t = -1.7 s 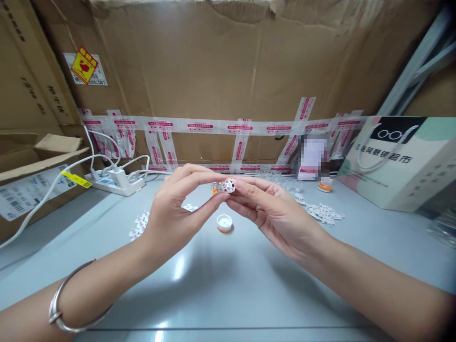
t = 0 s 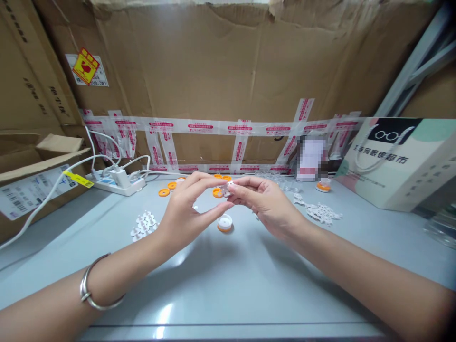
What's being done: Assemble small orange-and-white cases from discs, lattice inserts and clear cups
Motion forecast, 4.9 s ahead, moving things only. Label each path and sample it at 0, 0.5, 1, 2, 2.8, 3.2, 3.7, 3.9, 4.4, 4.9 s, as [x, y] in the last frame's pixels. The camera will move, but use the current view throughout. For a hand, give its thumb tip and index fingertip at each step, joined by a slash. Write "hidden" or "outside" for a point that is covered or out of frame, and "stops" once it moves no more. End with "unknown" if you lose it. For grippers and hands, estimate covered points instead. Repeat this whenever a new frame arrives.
white lattice insert: [228, 189] [226, 188] [227, 199] [224, 216] stops
clear plastic cup: hidden hidden hidden hidden hidden hidden [261, 188] [261, 188] [226, 199] [226, 212]
left hand: [229, 202]/[230, 185] [226, 197]/[224, 187] [227, 205]/[225, 194] [227, 229]/[225, 220] [226, 230]/[225, 217] [227, 234]/[227, 217] [230, 235]/[226, 219] [231, 233]/[226, 219] [232, 233]/[226, 222] [232, 233]/[226, 224]
right hand: [231, 186]/[228, 187] [229, 190]/[223, 181] [229, 200]/[226, 195] [225, 220]/[224, 218] [232, 211]/[230, 202] [274, 176]/[275, 173] [261, 185]/[262, 180] [260, 187]/[259, 182] [236, 201]/[231, 189] [233, 219]/[222, 207]

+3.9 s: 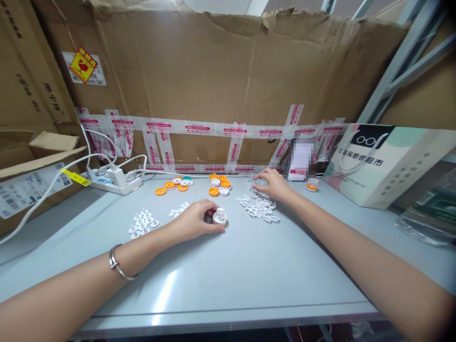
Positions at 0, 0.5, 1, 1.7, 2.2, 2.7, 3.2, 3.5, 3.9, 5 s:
white lattice insert: [220, 213] [222, 212] [221, 214] [221, 213] [223, 213] [224, 211] [214, 188] [215, 188] [218, 180] [220, 196]
orange-and-white case base: [220, 219] [221, 219] [221, 220] [221, 220] [222, 219] [223, 221] [217, 194] [220, 194] [222, 189] [223, 202]
clear plastic cup: [254, 187] [222, 197] [222, 208] [221, 212] [223, 211] [225, 210] [212, 186] [213, 186] [217, 178] [218, 195]
left hand: [226, 228]/[221, 216] [227, 228]/[221, 219] [226, 228]/[221, 221] [226, 228]/[222, 221] [228, 227]/[219, 225] [227, 228]/[218, 228] [221, 199]/[221, 198] [224, 198]/[225, 193] [224, 192]/[227, 187] [216, 198]/[217, 196]
right hand: [253, 187]/[253, 182] [231, 198]/[226, 187] [227, 214]/[217, 204] [226, 217]/[212, 209] [224, 218]/[218, 213] [213, 222]/[226, 208] [224, 194]/[215, 196] [225, 193]/[219, 192] [228, 189]/[219, 189] [220, 201]/[211, 191]

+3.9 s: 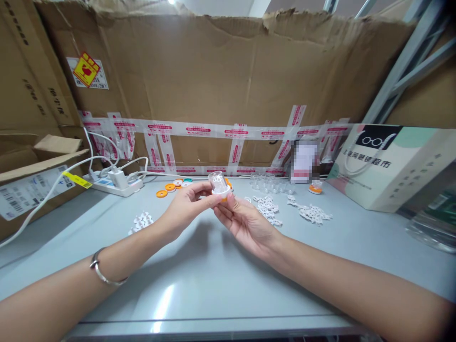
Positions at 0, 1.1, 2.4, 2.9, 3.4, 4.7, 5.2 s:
white lattice insert: [218, 182] [220, 199] [216, 191] [220, 178] [227, 173] [226, 178] [222, 191]
orange-and-white case base: [222, 193] [223, 206] [222, 201] [222, 190] [227, 188] [226, 191] [228, 203]
clear plastic cup: [217, 181] [217, 198] [214, 189] [219, 175] [227, 171] [226, 175] [221, 189]
left hand: [224, 195]/[227, 190] [215, 201]/[217, 199] [207, 178]/[215, 180] [223, 192]/[229, 187] [225, 187]/[229, 191] [231, 194]/[221, 195] [215, 202]/[229, 177]
right hand: [228, 193]/[219, 192] [219, 205]/[210, 194] [221, 201]/[226, 196] [229, 190]/[226, 189] [240, 181]/[222, 188] [231, 193]/[223, 192] [231, 203]/[224, 188]

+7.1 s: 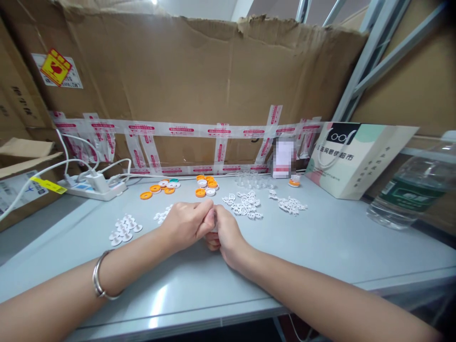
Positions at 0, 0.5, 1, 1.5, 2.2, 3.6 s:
white lattice insert: [201, 194] [203, 191] [207, 185] [198, 196] [205, 210] [207, 203]
orange-and-white case base: [205, 202] [207, 201] [211, 198] [200, 209] [213, 218] [210, 213]
clear plastic cup: [199, 192] [202, 188] [207, 181] [197, 193] [203, 207] [205, 201]
left hand: [211, 210]/[205, 220] [173, 171]/[191, 187] [194, 197]/[197, 181] [202, 208]/[210, 184] [208, 220]/[214, 198] [192, 185]/[204, 189]
right hand: [210, 211]/[214, 221] [214, 183]/[201, 190] [222, 176]/[200, 183] [215, 181]/[197, 200] [210, 192]/[207, 211] [210, 206]/[204, 204]

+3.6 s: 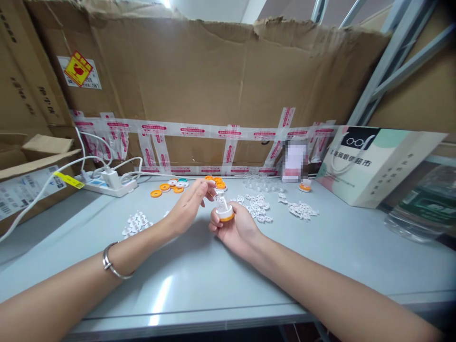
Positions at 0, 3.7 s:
white lattice insert: [222, 205] [310, 185]
orange-and-white case base: [225, 215] [308, 190]
clear plastic cup: [221, 202] [310, 183]
right hand: [222, 207]/[217, 205] [174, 244]/[174, 245]

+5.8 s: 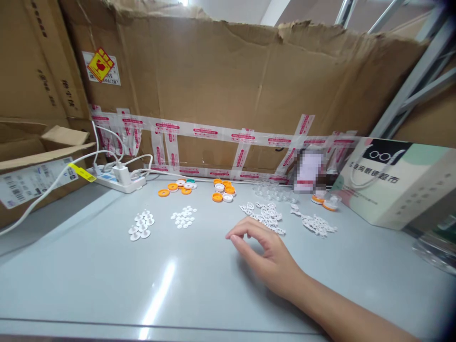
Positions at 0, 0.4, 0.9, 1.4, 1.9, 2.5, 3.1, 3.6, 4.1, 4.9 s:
orange disc: [164, 193] [164, 193] [161, 190] [235, 231] [228, 235] stops
white disc with peg: hidden hidden hidden hidden hidden hidden hidden [148, 212] [220, 223] [221, 227]
right hand: [235, 237]/[231, 245] [243, 223]/[237, 229] [248, 212]/[243, 217] [253, 208]/[247, 212] [240, 230]/[235, 228] [225, 239]/[223, 232] stops

